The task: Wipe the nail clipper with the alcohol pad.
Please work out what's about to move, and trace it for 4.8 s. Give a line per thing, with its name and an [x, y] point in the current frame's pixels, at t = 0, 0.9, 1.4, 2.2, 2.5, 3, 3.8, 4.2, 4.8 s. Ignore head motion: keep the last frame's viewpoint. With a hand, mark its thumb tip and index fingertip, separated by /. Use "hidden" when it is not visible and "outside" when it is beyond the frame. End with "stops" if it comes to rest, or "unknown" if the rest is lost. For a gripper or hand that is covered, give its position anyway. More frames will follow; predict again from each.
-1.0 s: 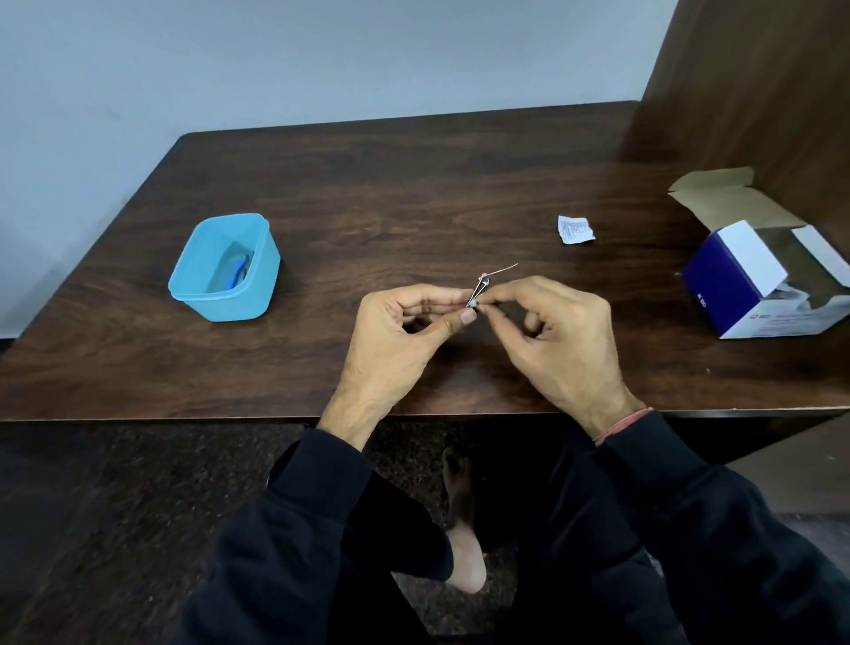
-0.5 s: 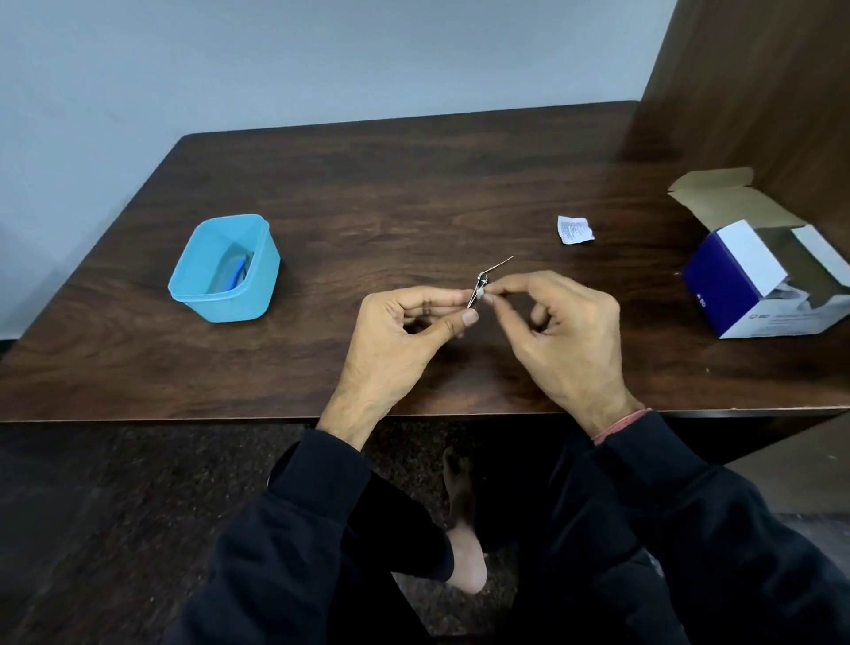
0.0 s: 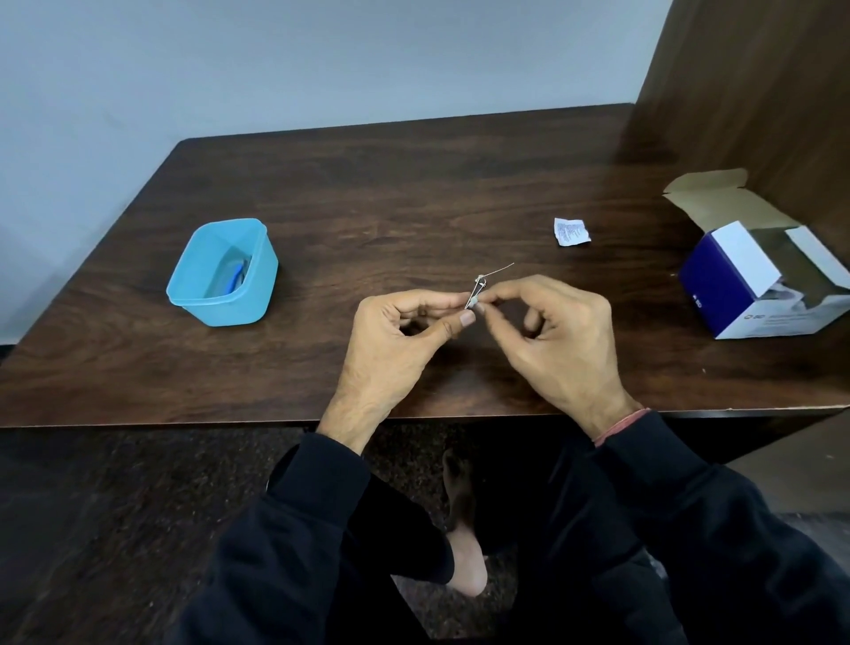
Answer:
silver nail clipper: [475, 290] [475, 293] [479, 297] [466, 291] [469, 294] [472, 302] [471, 297] [472, 299] [214, 244]
small white alcohol pad: [474, 302] [468, 304] [513, 262] [479, 299] [481, 302] [479, 304] [479, 302] [479, 304] [375, 295]
left hand: [467, 319]/[463, 298] [461, 317]/[460, 296] [458, 313]/[463, 300] [451, 296]/[453, 292] [460, 303]/[457, 298] [482, 324]/[463, 314] [469, 314]/[464, 303] [472, 317]/[465, 304] [212, 244]/[196, 249]
right hand: [492, 307]/[490, 298] [489, 308]/[487, 300] [518, 270]/[526, 273] [486, 311]/[492, 311] [486, 307]/[496, 305] [486, 311]/[487, 306] [485, 304]/[488, 303] [485, 306]/[488, 305] [381, 295]/[384, 298]

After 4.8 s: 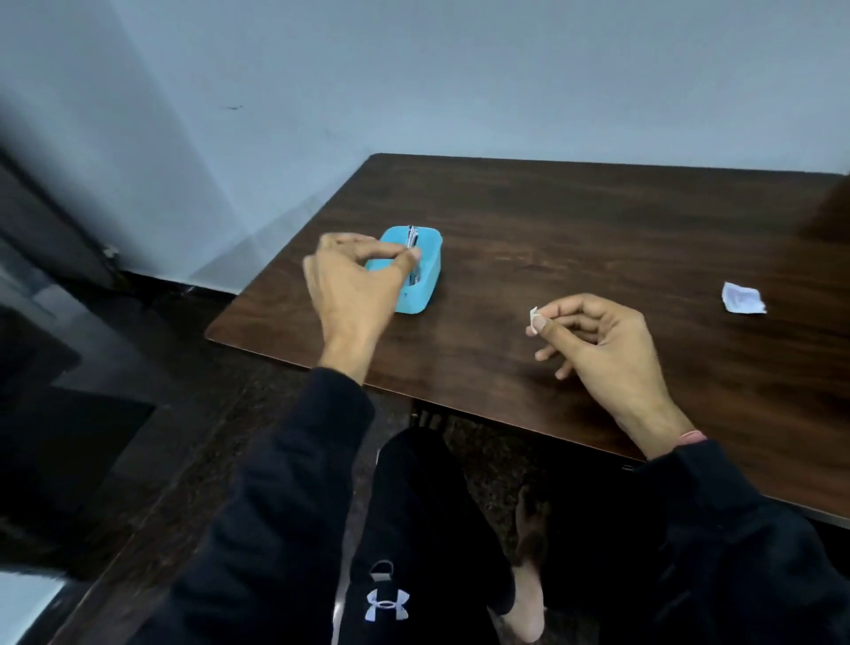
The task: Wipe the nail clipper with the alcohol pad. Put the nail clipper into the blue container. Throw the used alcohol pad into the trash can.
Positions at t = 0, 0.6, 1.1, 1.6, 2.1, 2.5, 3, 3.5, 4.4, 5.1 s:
silver nail clipper: [412, 246] [415, 270] stops
small white alcohol pad: [534, 317] [509, 325] [522, 313] [620, 331] [681, 347] [704, 342] [770, 335] [751, 337] [734, 355] hidden
white printed pad wrapper: [742, 299] [742, 299] [742, 299] [742, 299] [742, 299] [742, 299] [747, 299] [765, 318] [733, 345] [710, 347]
left hand: [414, 246]/[401, 247] [397, 273]/[373, 260] [436, 235]/[432, 229] [636, 336]/[623, 333] [694, 363]/[684, 334] [695, 346]/[700, 327] [754, 287]/[719, 271] [739, 320]/[736, 320] [728, 347]/[724, 335] [698, 341]/[713, 335]
right hand: [540, 318]/[542, 321] [512, 328]/[515, 331] [529, 318]/[528, 313] [637, 349]/[634, 340] [697, 359]/[693, 353] [729, 348]/[723, 341] [781, 337]/[797, 326] [760, 329]/[774, 325] [735, 343]/[750, 325] [720, 359]/[726, 340]

